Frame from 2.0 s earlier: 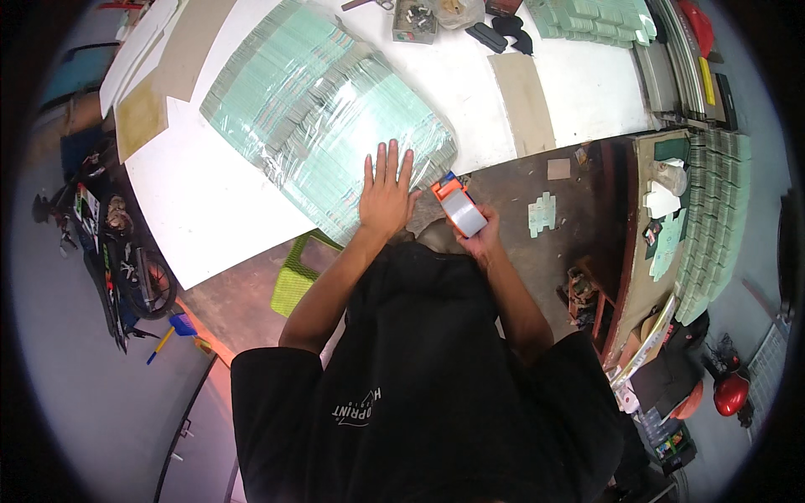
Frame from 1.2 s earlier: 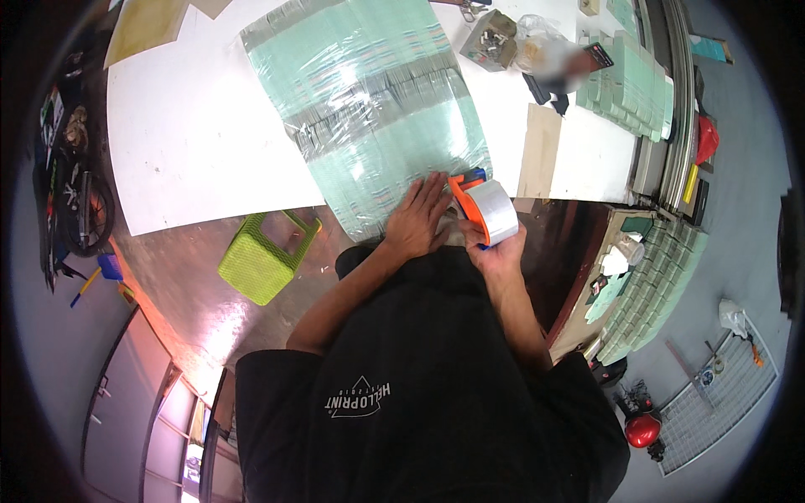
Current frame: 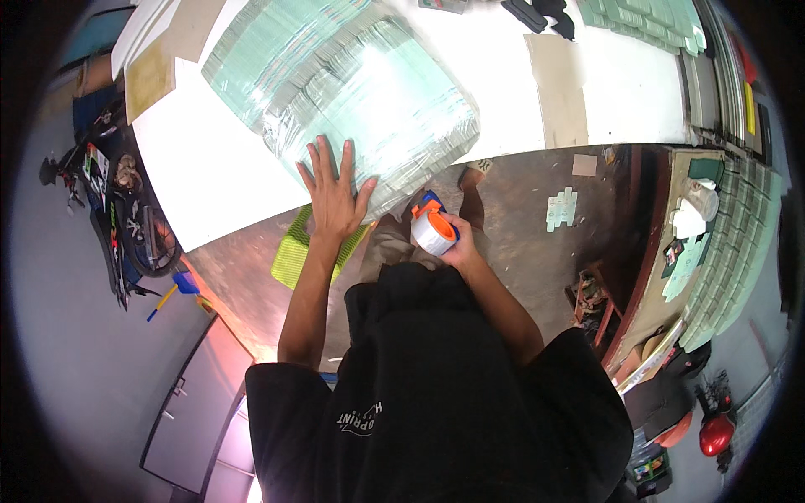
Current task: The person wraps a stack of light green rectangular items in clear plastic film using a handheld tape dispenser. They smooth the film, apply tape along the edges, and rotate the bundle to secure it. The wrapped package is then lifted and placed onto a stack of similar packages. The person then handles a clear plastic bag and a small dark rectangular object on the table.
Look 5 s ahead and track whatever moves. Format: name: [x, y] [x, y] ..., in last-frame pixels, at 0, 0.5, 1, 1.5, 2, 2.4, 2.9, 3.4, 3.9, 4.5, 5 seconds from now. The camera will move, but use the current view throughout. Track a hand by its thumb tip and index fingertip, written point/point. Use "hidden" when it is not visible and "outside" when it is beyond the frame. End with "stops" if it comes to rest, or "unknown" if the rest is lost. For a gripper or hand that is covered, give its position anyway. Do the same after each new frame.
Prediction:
plastic-wrapped bundle of light green sheets: [340, 88] [331, 89] [333, 93] [334, 105] [342, 96] [340, 102] stops
orange and blue tape dispenser: [431, 226] [422, 226] [460, 273] [454, 256] [412, 225] [414, 233] [425, 247] [435, 267] [437, 285] [445, 297] [403, 263]
left hand: [374, 177]/[345, 140] [383, 178]/[359, 140] [385, 175]/[362, 136] [379, 177]/[354, 139] stops
right hand: [446, 214]/[429, 210] [438, 212]/[420, 207] [483, 260]/[445, 261] [474, 246]/[454, 239] [430, 203]/[406, 199] [434, 217]/[408, 214] [444, 234]/[417, 229] [452, 264]/[423, 260] [460, 279]/[422, 272] [464, 293]/[432, 286] [425, 251]/[390, 248]

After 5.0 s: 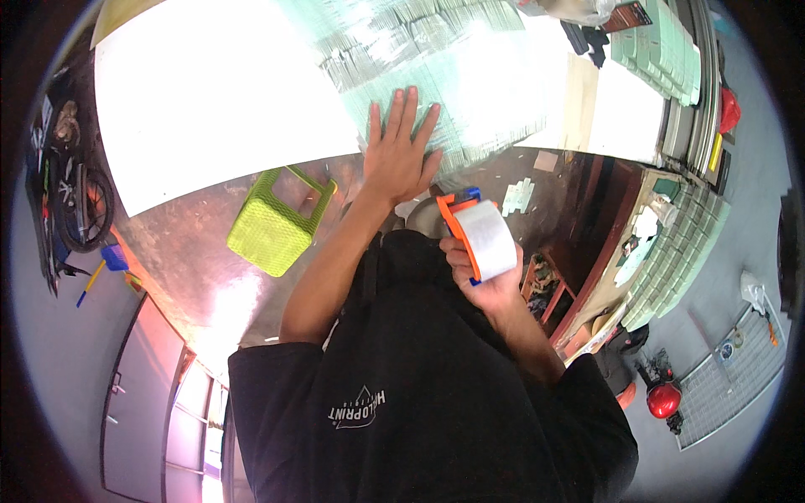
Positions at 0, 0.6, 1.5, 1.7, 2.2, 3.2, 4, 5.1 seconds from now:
plastic-wrapped bundle of light green sheets: [415, 53] [413, 42] [432, 42] [446, 41] [426, 42] [442, 34] [426, 34] [433, 45]
orange and blue tape dispenser: [478, 235] [468, 196] [481, 219] [461, 179] [496, 219] [497, 198] [525, 215] [445, 200]
left hand: [440, 153]/[433, 105] [438, 157]/[415, 110] [425, 117]/[401, 73] [453, 126]/[430, 77] [455, 133]/[442, 84] [469, 101]/[436, 61] [471, 139]/[475, 87] [443, 107]/[423, 65]
right hand: [502, 225]/[466, 219] [488, 175]/[460, 169] [491, 211]/[471, 198] [476, 169]/[456, 159] [516, 208]/[490, 201] [511, 190]/[488, 177] [545, 208]/[516, 201] [458, 191]/[439, 180]

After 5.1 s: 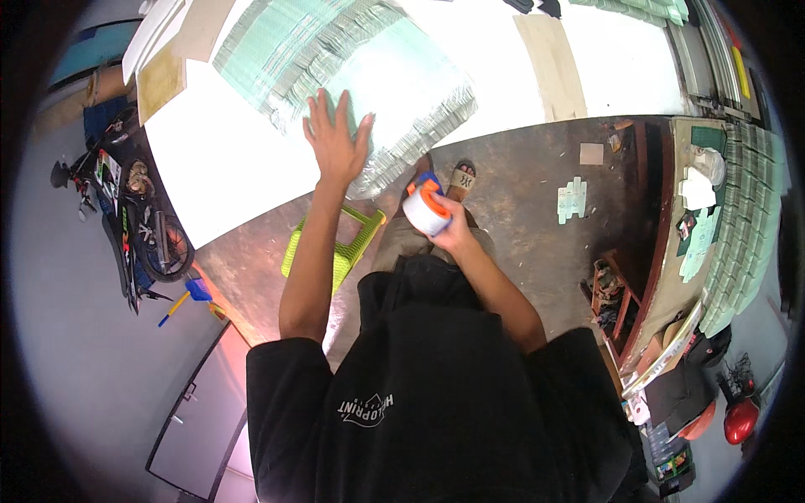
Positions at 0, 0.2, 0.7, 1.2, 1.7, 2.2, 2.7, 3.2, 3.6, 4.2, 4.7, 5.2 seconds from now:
plastic-wrapped bundle of light green sheets: [342, 73] [340, 76] [329, 77] [338, 76] [326, 67] [352, 74] [362, 73] [362, 73] [364, 74] [344, 68] [328, 70] [322, 75]
orange and blue tape dispenser: [426, 205] [419, 196] [434, 227] [348, 191] [588, 215] [564, 216] [603, 203] [613, 196] [609, 184] [605, 206] [587, 227] outside
left hand: [372, 119]/[342, 92] [371, 130]/[342, 101] [377, 171]/[358, 116] [388, 160]/[375, 127] [372, 111]/[324, 65] [320, 149]/[288, 144] [379, 186]/[382, 144] [407, 183]/[411, 144] [406, 167]/[400, 122] [346, 213]/[349, 166] [286, 207]/[299, 176] [258, 150]/[254, 157]
right hand: [436, 193]/[419, 187] [425, 183]/[410, 178] [454, 217]/[425, 215] [358, 172]/[347, 152] [605, 222]/[591, 199] [573, 210]/[569, 196] [609, 199]/[603, 182] [619, 190]/[612, 176] [611, 176]/[606, 162] [606, 195]/[604, 187] [587, 218]/[590, 209] outside

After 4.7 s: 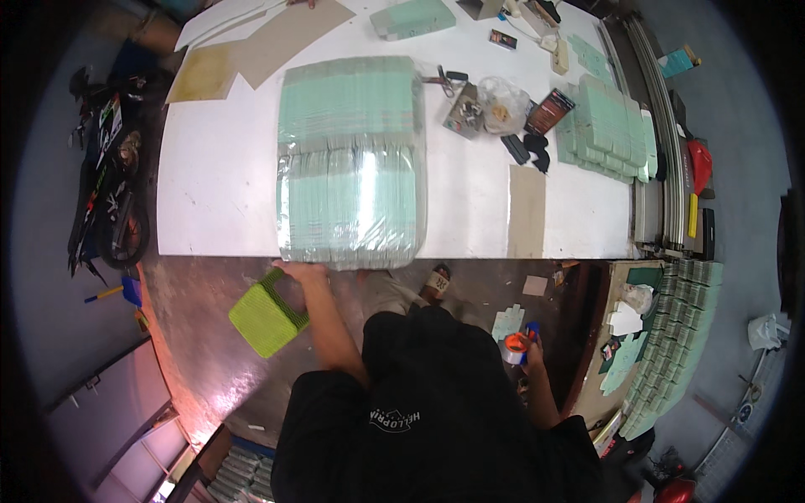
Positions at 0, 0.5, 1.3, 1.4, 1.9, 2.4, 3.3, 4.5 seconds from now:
plastic-wrapped bundle of light green sheets: [351, 158] [340, 158] [304, 192] [300, 192] [314, 182] [315, 174] [335, 167] [357, 181]
orange and blue tape dispenser: [519, 345] [450, 70] [419, 274] [412, 292] [456, 215] [433, 170] [407, 175] [449, 261]
left hand: [271, 263]/[288, 239] [268, 201]/[257, 204] [265, 127]/[259, 124] [317, 129]/[301, 131] [406, 198]/[395, 192] [391, 215]/[389, 204] [381, 175]/[378, 144] [389, 157]/[394, 135]
right hand: [521, 337]/[524, 331] [444, 75]/[448, 65] [412, 280]/[423, 266] [410, 297]/[417, 286] [466, 220]/[469, 203] [436, 169]/[431, 146] [406, 175]/[391, 161] [463, 267]/[449, 242]

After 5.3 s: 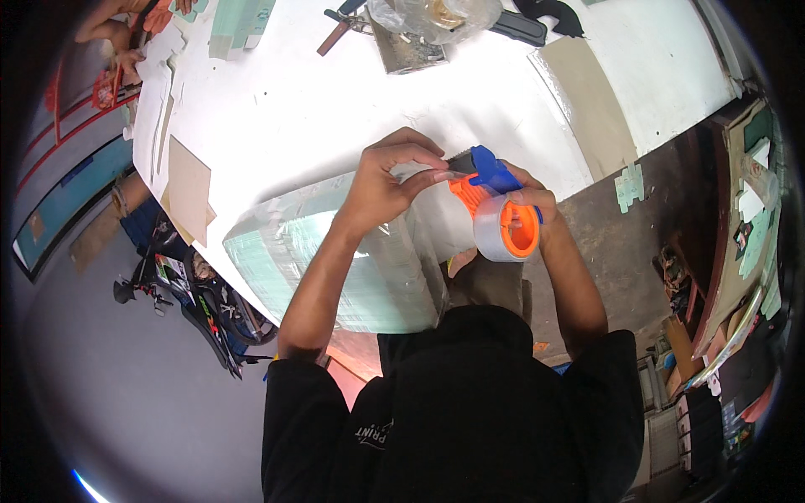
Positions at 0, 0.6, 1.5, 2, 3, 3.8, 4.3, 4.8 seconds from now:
plastic-wrapped bundle of light green sheets: [337, 258] [325, 245] [337, 241] [351, 248] [362, 259] [373, 274] [368, 276] [357, 255]
orange and blue tape dispenser: [494, 205] [400, 156] [498, 212] [477, 240] [462, 233] [438, 314] [433, 325] [452, 316]
left hand: [441, 179]/[448, 165] [346, 176]/[357, 166] [348, 173]/[355, 171] [369, 174]/[361, 150] [417, 303]/[436, 276] [422, 294]/[417, 279] [411, 307]/[437, 289] [394, 308]/[420, 295]
right hand: [512, 199]/[478, 169] [404, 162]/[373, 147] [504, 229]/[485, 191] [482, 256]/[467, 205] [466, 249]/[459, 202] [434, 328]/[451, 293] [433, 334]/[442, 304] [457, 329]/[455, 299]

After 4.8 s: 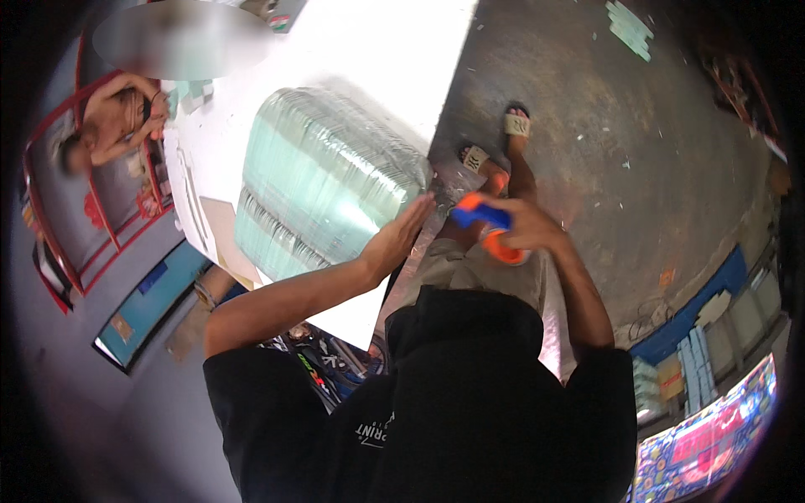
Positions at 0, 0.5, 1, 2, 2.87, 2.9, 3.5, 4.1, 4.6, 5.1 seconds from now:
plastic-wrapped bundle of light green sheets: [330, 189] [303, 205] [326, 203] [305, 225] [309, 209] [310, 208] [305, 213] [306, 209] [307, 206] [323, 201]
orange and blue tape dispenser: [491, 226] [594, 201] [207, 162] [235, 178] [338, 271] [350, 280] [397, 265] [483, 258] [392, 231] [311, 98]
left hand: [404, 239]/[428, 210] [377, 256]/[331, 214] [409, 223]/[351, 173] [335, 243]/[304, 223] [383, 259]/[318, 240] [382, 258]/[317, 240] [370, 237]/[327, 212] unknown
right hand: [506, 241]/[483, 202] [614, 209]/[600, 198] [195, 168]/[202, 147] [229, 190]/[242, 178] [352, 288]/[320, 252] [368, 300]/[334, 265] [417, 287]/[383, 259] [479, 265]/[476, 227] [382, 245]/[392, 187] [310, 102]/[309, 90]

